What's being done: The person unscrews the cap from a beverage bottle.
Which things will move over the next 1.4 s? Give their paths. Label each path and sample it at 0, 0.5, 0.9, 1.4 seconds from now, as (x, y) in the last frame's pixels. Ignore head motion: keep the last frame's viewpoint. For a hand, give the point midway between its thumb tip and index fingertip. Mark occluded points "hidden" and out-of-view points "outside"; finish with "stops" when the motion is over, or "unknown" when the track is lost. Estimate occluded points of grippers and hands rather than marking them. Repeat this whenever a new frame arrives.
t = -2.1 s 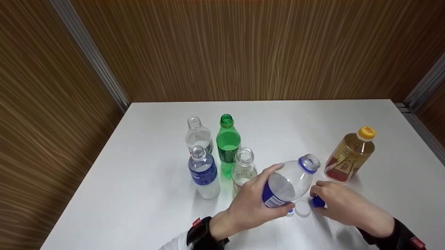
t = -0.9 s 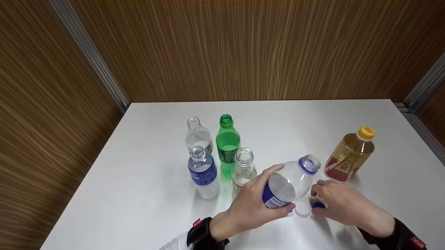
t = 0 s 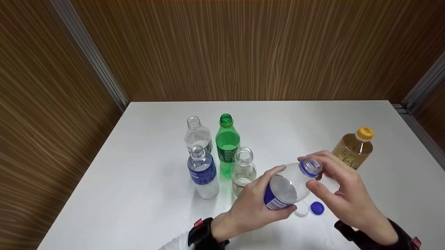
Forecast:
clear bottle with blue label and blue neck ring: (285, 190) (290, 187) (291, 171) (283, 149)
left hand: (294, 185) (298, 181) (297, 162) (285, 140)
right hand: (306, 169) (308, 166) (309, 148) (293, 124)

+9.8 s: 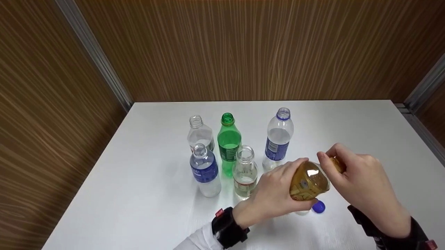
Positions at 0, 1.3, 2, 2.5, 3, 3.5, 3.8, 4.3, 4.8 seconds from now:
left hand: (315, 179) (316, 181) (319, 187) (318, 182) (315, 180) (319, 185) (318, 183) (315, 180) (319, 184)
right hand: (326, 160) (327, 157) (329, 163) (333, 153) (326, 161) (328, 162) (334, 156) (325, 162) (325, 164)

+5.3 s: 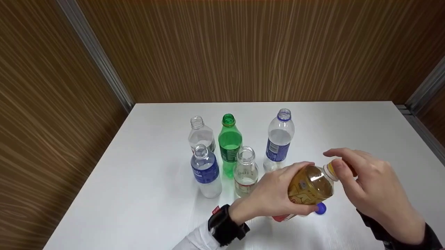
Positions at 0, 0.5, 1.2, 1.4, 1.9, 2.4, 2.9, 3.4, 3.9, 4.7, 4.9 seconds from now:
amber tea bottle: (307, 189) (308, 186) (307, 191) (307, 189) (306, 184) (307, 188) (307, 190) (306, 184) (306, 189) (298, 175) (294, 171)
yellow bottle cap: (337, 169) (343, 170) (339, 169) (337, 169) (341, 167) (342, 169) (342, 168) (343, 166) (341, 168) (351, 170) (331, 180)
left hand: (319, 184) (317, 183) (320, 186) (318, 183) (315, 179) (318, 184) (319, 186) (315, 179) (318, 184) (308, 166) (304, 161)
right hand: (332, 157) (327, 162) (329, 161) (335, 154) (328, 160) (327, 163) (331, 160) (328, 159) (328, 163) (336, 163) (321, 178)

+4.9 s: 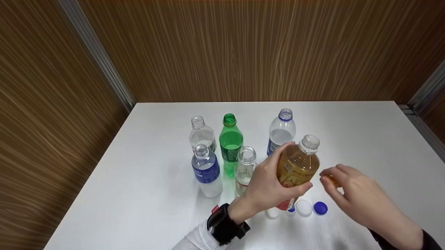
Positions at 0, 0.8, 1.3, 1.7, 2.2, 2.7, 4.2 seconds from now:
yellow bottle cap: (332, 181) (298, 221) (296, 224) stops
right hand: (323, 178) (301, 224) (298, 227) (300, 225) (298, 225) (326, 165) (303, 155)

